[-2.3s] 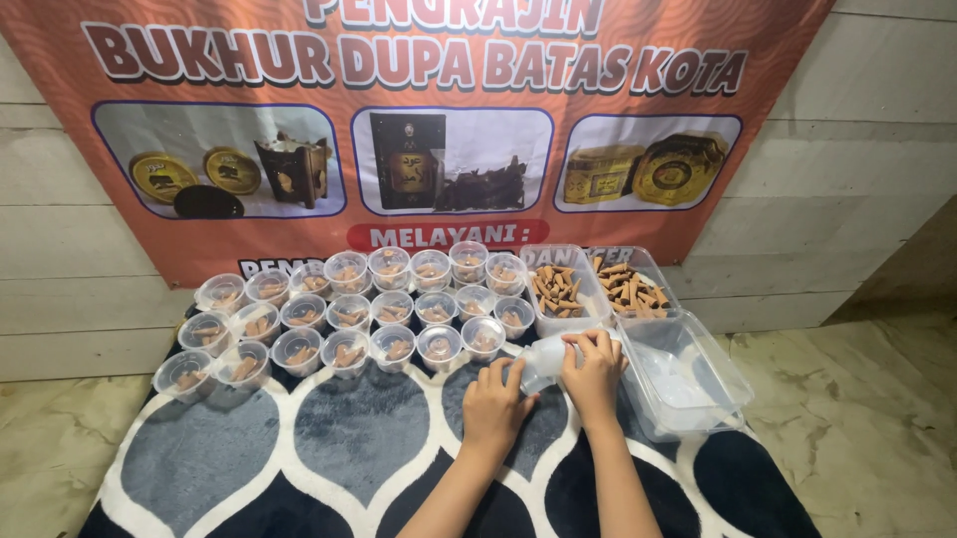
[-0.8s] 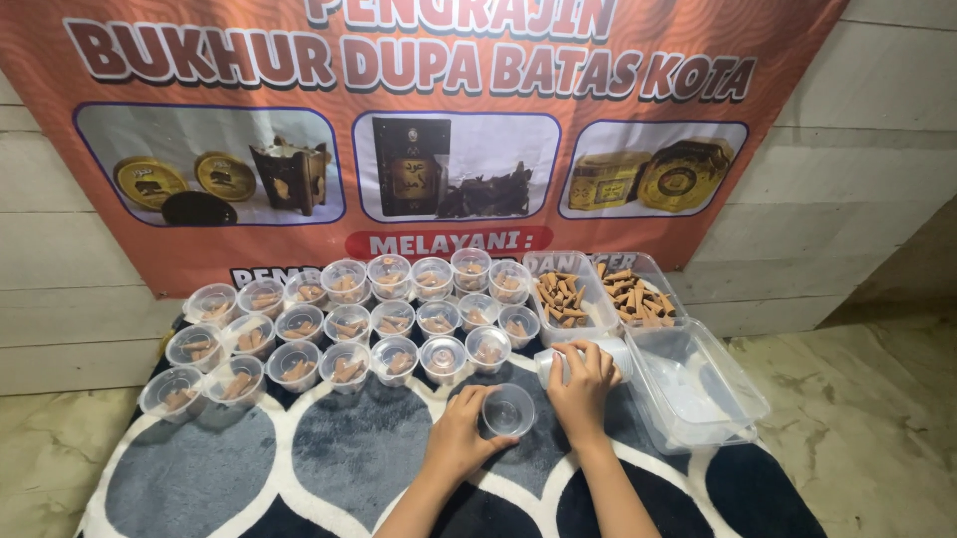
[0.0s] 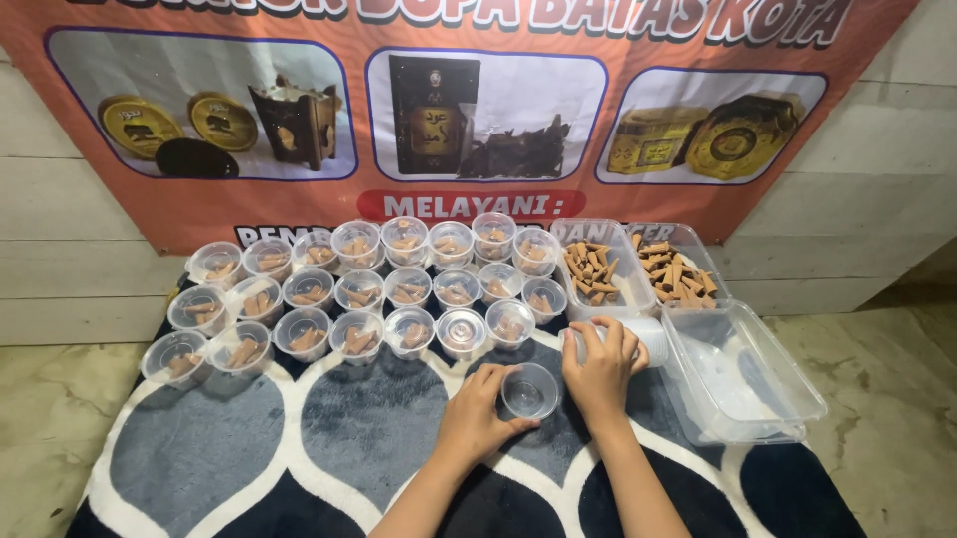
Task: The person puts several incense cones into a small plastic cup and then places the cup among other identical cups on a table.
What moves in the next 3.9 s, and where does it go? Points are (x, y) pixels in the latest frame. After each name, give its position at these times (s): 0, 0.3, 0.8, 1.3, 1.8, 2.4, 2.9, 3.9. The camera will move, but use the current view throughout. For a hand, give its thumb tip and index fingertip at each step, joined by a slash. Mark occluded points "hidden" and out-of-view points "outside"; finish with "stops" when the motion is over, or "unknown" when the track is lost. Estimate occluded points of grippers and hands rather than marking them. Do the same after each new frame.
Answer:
small clear plastic cup: (528, 392) (525, 391) (524, 388) (524, 387) (521, 383) (521, 380) (520, 379) (504, 371)
left hand: (541, 426)/(520, 372) (540, 422)/(518, 368) (541, 420)/(516, 365) (541, 420)/(516, 366) (538, 415)/(512, 362) (537, 412)/(512, 363) (538, 408)/(512, 359) (515, 397)/(503, 355)
right hand: (570, 337)/(571, 332) (584, 320)/(582, 311) (591, 278)/(585, 258) (580, 283)/(582, 283) (587, 283)/(579, 284) (592, 308)/(577, 295) (551, 365)/(535, 363) (522, 382)/(515, 386)

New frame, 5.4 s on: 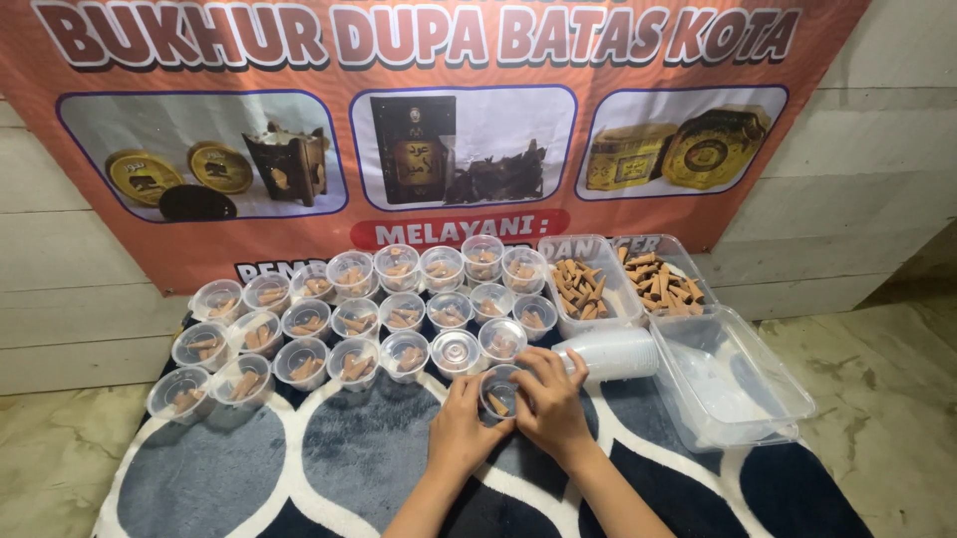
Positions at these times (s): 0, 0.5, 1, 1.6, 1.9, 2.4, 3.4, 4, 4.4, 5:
brown incense cone: hidden hidden hidden hidden hidden hidden (569, 286) (554, 308) (521, 379) hidden
right hand: (521, 389)/(515, 384) (589, 318)/(589, 307) (591, 300)/(582, 299) (583, 294)/(584, 294) (581, 295)/(583, 290) (583, 294)/(580, 297) (585, 289)/(572, 283) (578, 287)/(556, 293) (518, 342)/(529, 391) (501, 382)/(526, 412)

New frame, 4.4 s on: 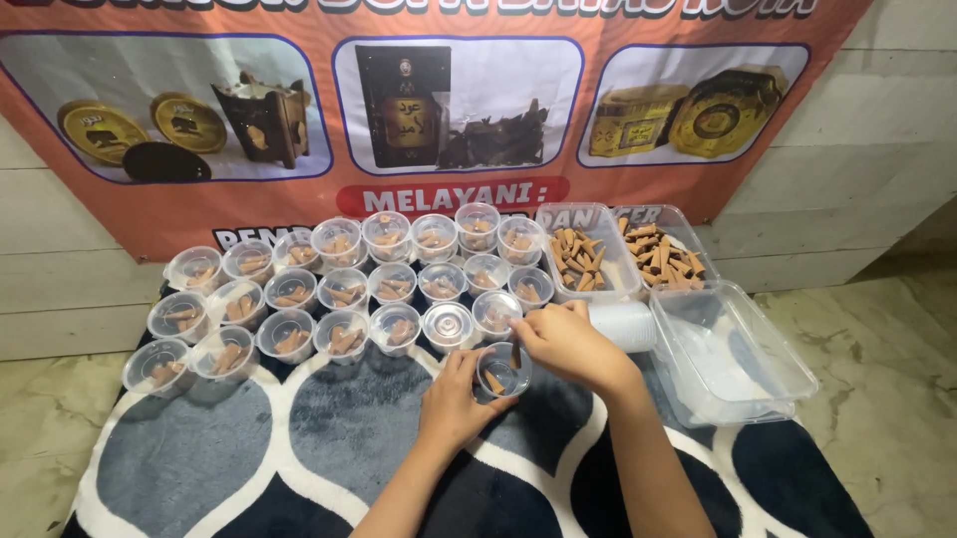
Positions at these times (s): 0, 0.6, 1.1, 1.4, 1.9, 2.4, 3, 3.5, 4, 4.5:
brown incense cone: (516, 356) hidden hidden hidden (507, 378) stops
right hand: (514, 318)/(524, 367) (495, 357)/(519, 387) (492, 359)/(508, 386) (495, 364)/(510, 386) (570, 267)/(569, 281) (569, 270)/(567, 263) (526, 286)/(559, 290) (534, 283)/(562, 293) stops

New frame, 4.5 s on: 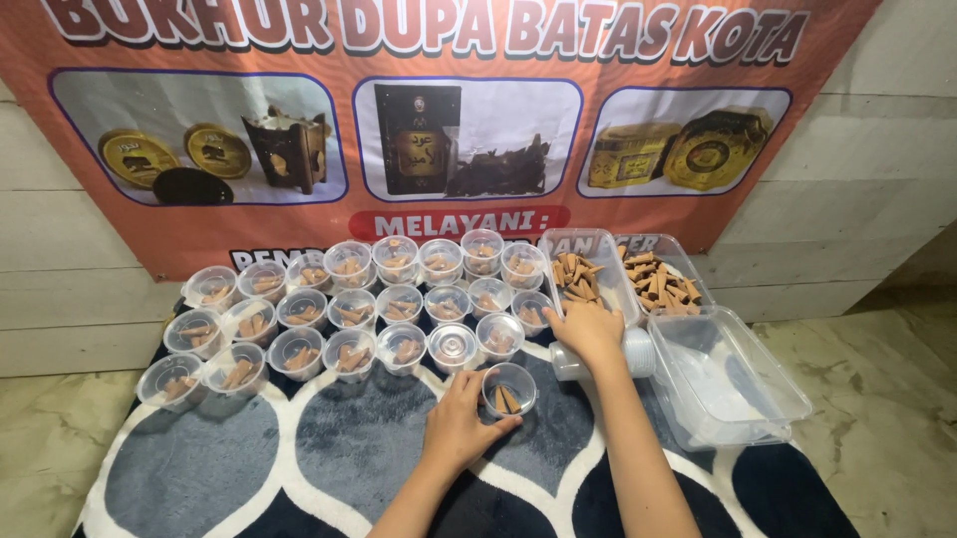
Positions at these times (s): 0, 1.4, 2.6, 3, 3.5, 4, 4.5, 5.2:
brown incense cone: hidden hidden (577, 303) (523, 384) (521, 397) stops
right hand: (544, 306)/(562, 324) (557, 315)/(572, 338) (551, 296)/(572, 334) (498, 362)/(536, 393) (491, 373)/(531, 391) (486, 378)/(527, 397) (570, 302)/(580, 317) (586, 298)/(586, 330)

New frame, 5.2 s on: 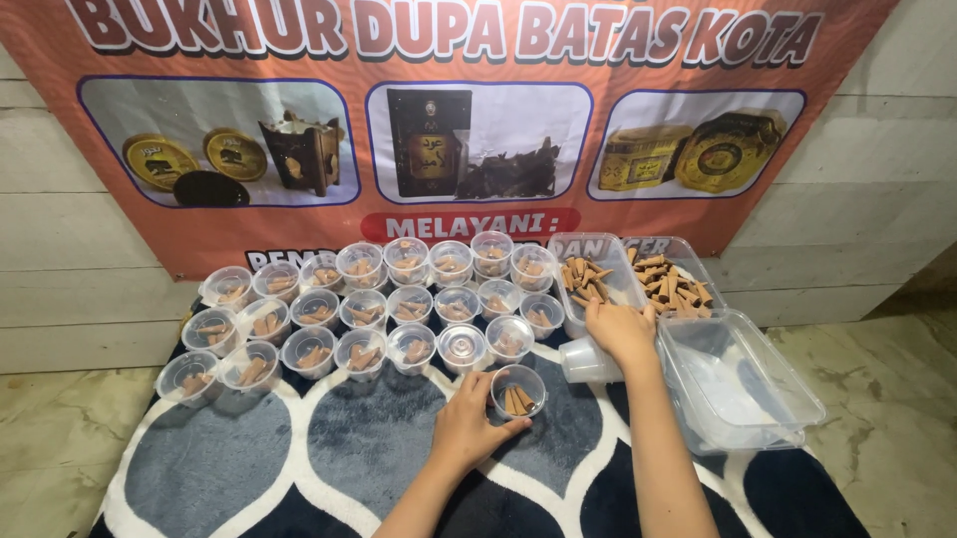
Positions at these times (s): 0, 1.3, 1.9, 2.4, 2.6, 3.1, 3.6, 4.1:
brown incense cone: hidden hidden hidden hidden hidden hidden (577, 299) (553, 311)
right hand: (596, 300)/(596, 333) (590, 296)/(585, 316) (581, 292)/(590, 327) (581, 295)/(583, 320) (578, 294)/(590, 329) (582, 290)/(592, 328) (576, 297)/(593, 327) (554, 328)/(551, 330)

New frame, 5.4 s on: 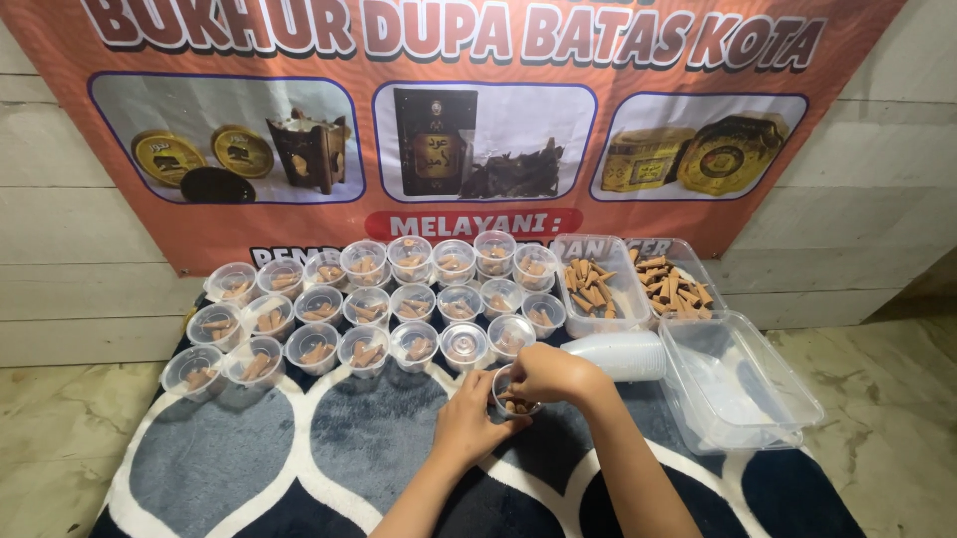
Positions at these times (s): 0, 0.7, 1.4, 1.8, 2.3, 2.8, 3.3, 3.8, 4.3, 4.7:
brown incense cone: hidden hidden hidden (578, 298) (578, 303) (542, 338) (508, 390) stops
right hand: (519, 389)/(535, 397) (598, 299)/(591, 318) (587, 299)/(594, 342) (573, 302)/(603, 319) (582, 310)/(572, 310) (565, 345)/(539, 339) (528, 393)/(517, 398) (525, 394)/(517, 404) (532, 383)/(522, 389) (665, 318)/(668, 335)

